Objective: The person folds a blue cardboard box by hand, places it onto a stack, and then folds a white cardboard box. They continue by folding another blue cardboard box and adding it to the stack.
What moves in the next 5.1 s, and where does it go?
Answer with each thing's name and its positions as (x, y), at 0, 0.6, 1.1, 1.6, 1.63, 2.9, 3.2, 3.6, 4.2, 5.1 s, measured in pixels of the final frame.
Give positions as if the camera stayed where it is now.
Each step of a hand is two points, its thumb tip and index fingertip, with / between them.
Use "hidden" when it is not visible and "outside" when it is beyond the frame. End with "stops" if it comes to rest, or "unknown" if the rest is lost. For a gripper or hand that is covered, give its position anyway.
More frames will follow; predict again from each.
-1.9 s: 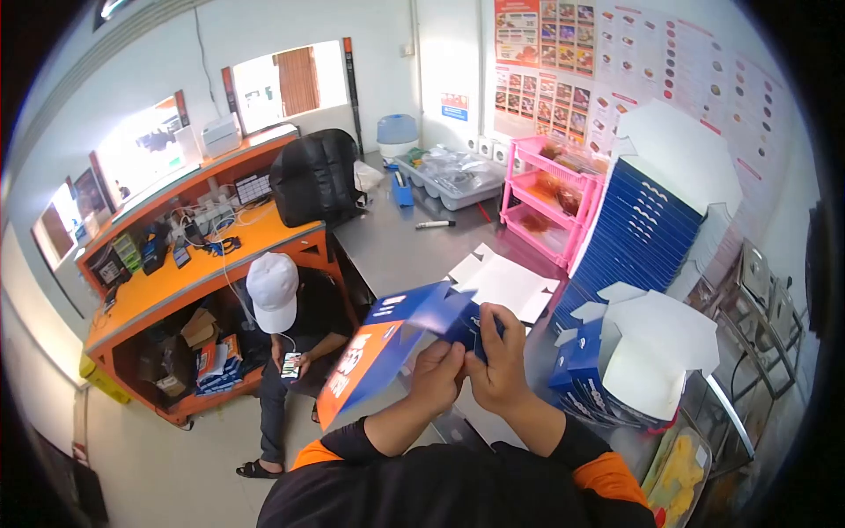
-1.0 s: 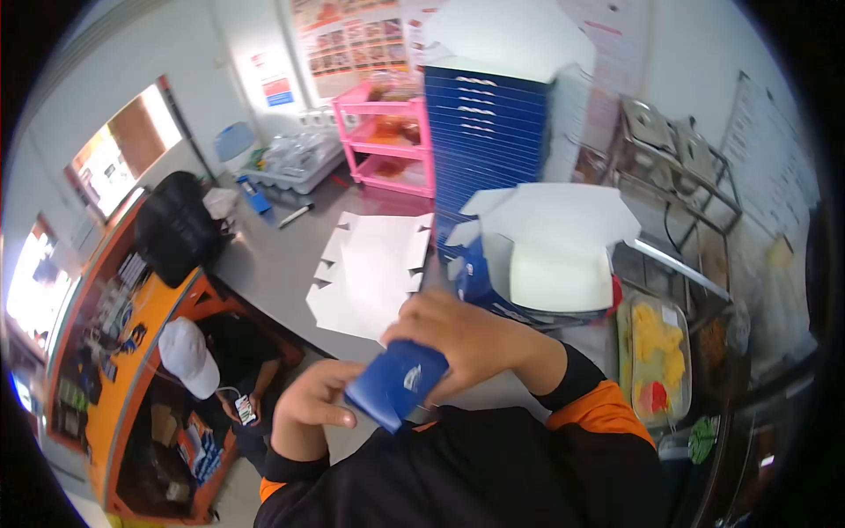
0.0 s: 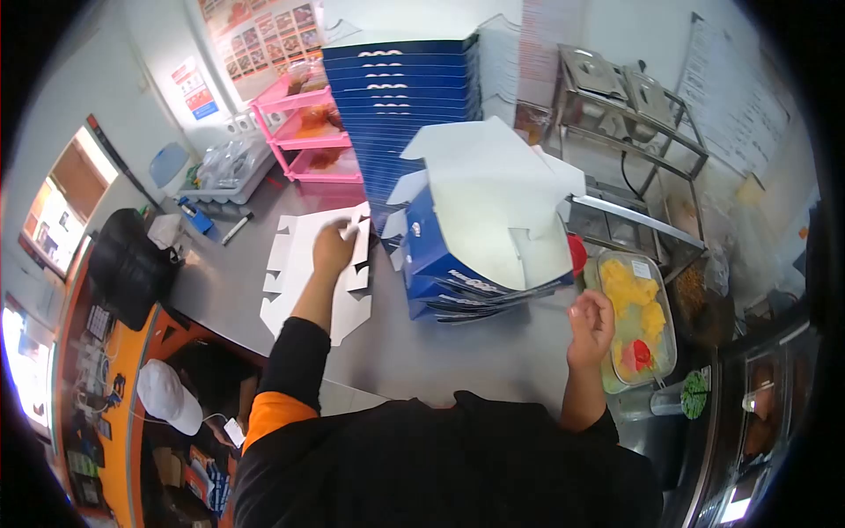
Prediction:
blue cardboard takeaway box with white inside: (312, 271) (317, 269) (314, 266) (258, 269) (255, 264) (348, 437) (358, 453) (254, 356) (221, 345) (229, 363)
left hand: (360, 231)/(348, 223) (363, 260)/(347, 251) (319, 236)/(321, 242) (232, 272)/(245, 264) (228, 278)/(242, 269) (339, 464)/(346, 447) (345, 467)/(355, 441) (171, 433)/(206, 368) (194, 399)/(187, 380) (227, 370)/(227, 348)
right hand: (574, 310)/(586, 292) (540, 313)/(545, 304) (503, 328)/(505, 318) (290, 359)/(260, 298) (287, 364)/(253, 307) (301, 420)/(288, 411) (325, 442)/(309, 442) (268, 247)/(256, 247) (277, 358)/(258, 306) (263, 391)/(236, 365)

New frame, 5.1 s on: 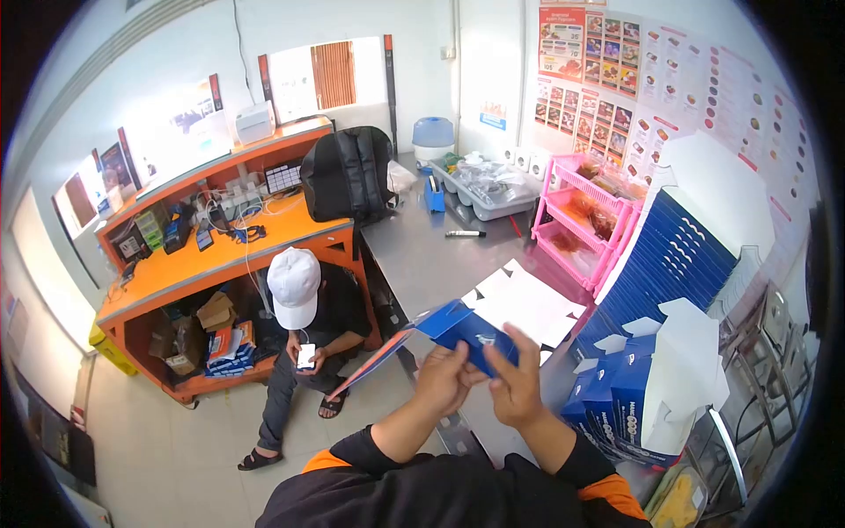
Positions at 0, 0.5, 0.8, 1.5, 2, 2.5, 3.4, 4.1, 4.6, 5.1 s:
blue cardboard takeaway box with white inside: (456, 337) (490, 447) (490, 452) (579, 357) (728, 419) (682, 401) (693, 381) stops
blue cardboard takeaway box with white inside: (524, 306) (524, 306) (524, 306) (524, 306) (524, 306) (553, 307) (563, 319) (563, 311) (502, 320) (538, 338)
left hand: (459, 341)/(474, 328) (469, 444)/(493, 438) (478, 463)/(504, 455) (577, 436)/(596, 434) (577, 318)/(567, 304) (563, 324)/(551, 322) (557, 326)/(553, 327) (494, 302)/(486, 269) (462, 328)/(452, 294) (485, 330)/(485, 303)
right hand: (485, 381)/(484, 347) (503, 392)/(490, 371) (505, 444)/(495, 420) (612, 418)/(633, 380) (725, 476)/(727, 458) (729, 431)/(729, 423) (673, 448)/(694, 436) (512, 409)/(526, 394) (486, 403)/(507, 393) (514, 422)/(525, 404)

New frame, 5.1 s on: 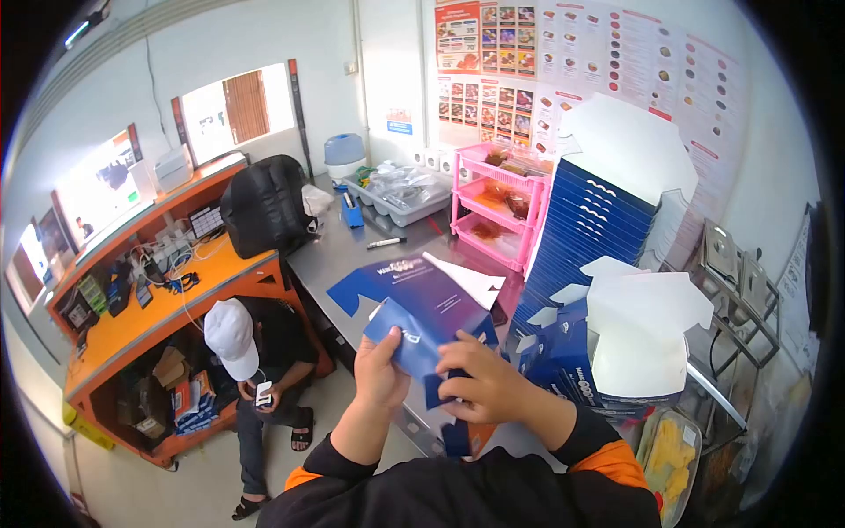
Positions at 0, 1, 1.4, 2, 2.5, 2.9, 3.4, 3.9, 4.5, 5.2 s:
blue cardboard takeaway box with white inside: (422, 327) (359, 478) (324, 495) (290, 392) (322, 394) (338, 387) (371, 477) (398, 458) (524, 370) (662, 291)
left hand: (398, 331)/(395, 305) (474, 458)/(487, 445) (380, 424)/(433, 422) (337, 358)/(341, 332) (400, 351)/(417, 336) (439, 370)/(461, 368) (428, 452)/(443, 445) (404, 424)/(442, 417) (480, 313)/(489, 321) (626, 276)/(605, 264)
right hand: (449, 412)/(453, 393) (466, 421)/(452, 405) (526, 363)/(535, 357) (423, 425)/(423, 402) (440, 420)/(427, 379) (450, 392)/(453, 343) (443, 407)/(432, 377) (470, 468)/(440, 420) (549, 454)/(597, 367) (704, 344)/(696, 333)

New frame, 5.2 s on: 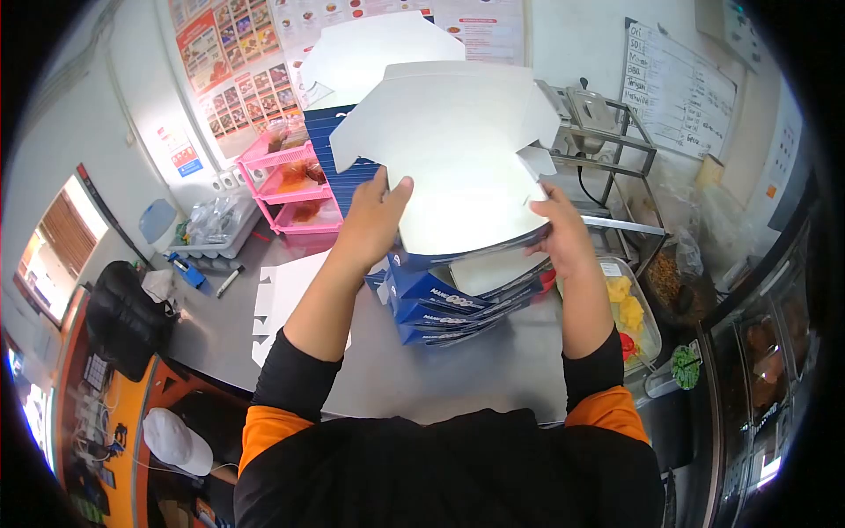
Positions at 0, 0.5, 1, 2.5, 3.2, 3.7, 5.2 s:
blue cardboard takeaway box with white inside: (459, 172) (493, 197) stops
blue cardboard takeaway box with white inside: (291, 301) (291, 301) (283, 302) (202, 345) (183, 381) (325, 442) (207, 428)
left hand: (409, 182)/(391, 181) (333, 289)/(309, 286) (331, 304)/(315, 303) (229, 365)/(237, 343) (266, 383)/(270, 361) (379, 442)/(382, 419) (247, 414)/(243, 389)
right hand: (552, 192)/(538, 186) (574, 195)/(577, 187) (587, 211)/(591, 194) (323, 419)/(301, 402) (294, 386)/(298, 378) (350, 404)/(330, 399) (297, 428)/(266, 402)

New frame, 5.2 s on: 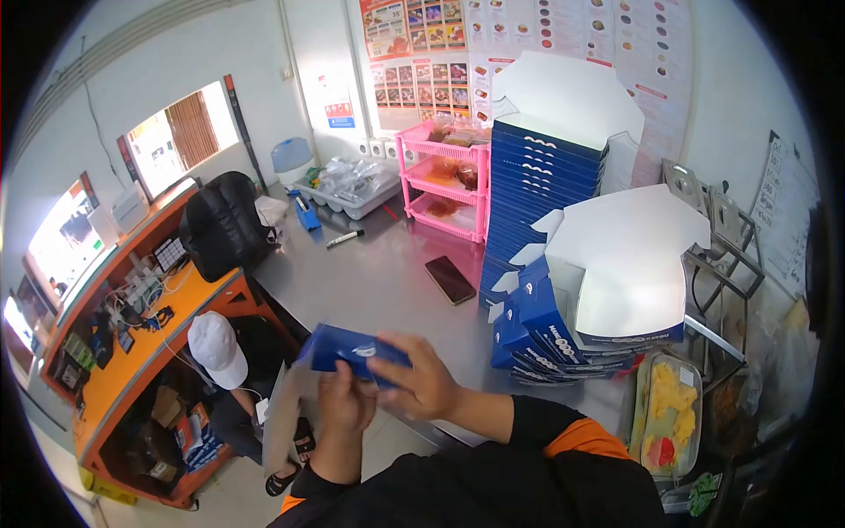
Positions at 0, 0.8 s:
blue cardboard takeaway box with white inside: (346, 363) (417, 432)
left hand: (338, 363)/(345, 339) (395, 432)/(435, 416)
right hand: (381, 396)/(369, 361) (426, 402)/(411, 389)

